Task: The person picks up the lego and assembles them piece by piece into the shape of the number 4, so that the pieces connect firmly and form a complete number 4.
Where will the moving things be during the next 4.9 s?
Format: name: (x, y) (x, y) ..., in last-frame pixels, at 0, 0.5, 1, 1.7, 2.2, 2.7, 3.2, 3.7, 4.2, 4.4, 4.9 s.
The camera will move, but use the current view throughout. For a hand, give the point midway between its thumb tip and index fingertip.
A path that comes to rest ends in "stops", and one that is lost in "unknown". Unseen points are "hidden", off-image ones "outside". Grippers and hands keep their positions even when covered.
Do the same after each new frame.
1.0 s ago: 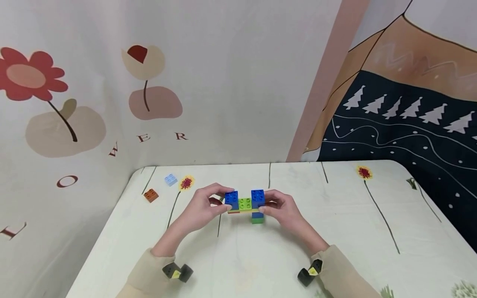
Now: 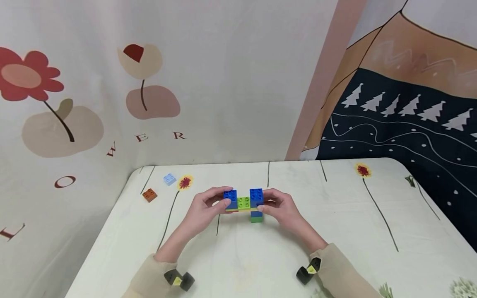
brown lego brick: (150, 195) (150, 195) (150, 195) (150, 195) (150, 195) (150, 195) (150, 195) (150, 195) (150, 195) (150, 196) (160, 193)
left hand: (225, 195) (226, 196) (226, 196) (218, 196) (179, 187) (146, 191) (138, 194) (139, 195) (141, 197) (142, 196) (152, 193)

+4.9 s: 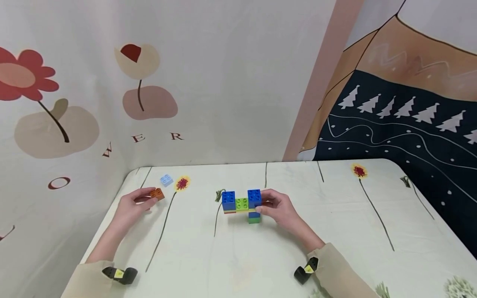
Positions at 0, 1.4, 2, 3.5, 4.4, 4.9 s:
brown lego brick: (157, 195) (207, 186) (232, 187) (253, 192) stops
left hand: (148, 194) (200, 187) (225, 188) (245, 193) stops

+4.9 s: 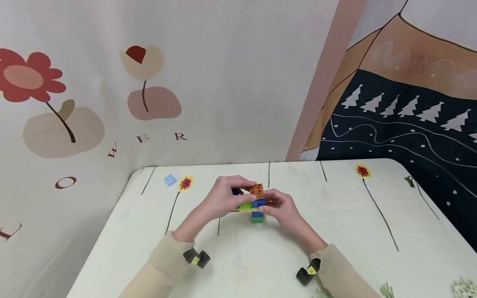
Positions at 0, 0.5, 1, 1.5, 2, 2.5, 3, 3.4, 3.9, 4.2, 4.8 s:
light blue lego brick: (170, 180) (170, 180) (170, 180) (170, 180) (170, 180) (170, 180) (170, 180) (170, 180) (172, 179) (172, 180) (189, 180)
left hand: (250, 192) (251, 193) (253, 194) (251, 193) (243, 190) (201, 182) (159, 176) (157, 175) (162, 179) (162, 180) (180, 181)

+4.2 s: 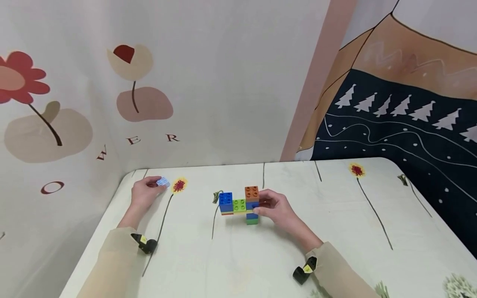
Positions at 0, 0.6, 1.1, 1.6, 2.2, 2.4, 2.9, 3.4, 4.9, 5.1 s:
light blue lego brick: (163, 183) (180, 184) (200, 189) (214, 194) (219, 196) (220, 196) (223, 195) stops
left hand: (155, 182) (173, 183) (195, 190) (210, 195) (214, 196) (215, 197) (216, 194) (218, 195) stops

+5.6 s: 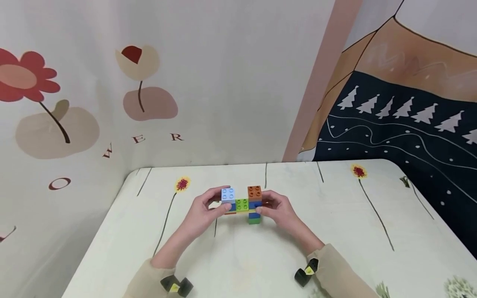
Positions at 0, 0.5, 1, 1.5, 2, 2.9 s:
dark blue lego brick: (231, 206) (230, 207) (229, 203) (230, 195) (233, 191) (235, 188)
brown lego brick: (255, 193) (254, 193) (254, 188) (254, 181) (254, 178) (254, 177)
light blue lego brick: (228, 195) (228, 195) (228, 190) (230, 182) (232, 179) (234, 179)
right hand: (248, 202) (249, 203) (250, 199) (252, 194) (253, 191) (253, 190)

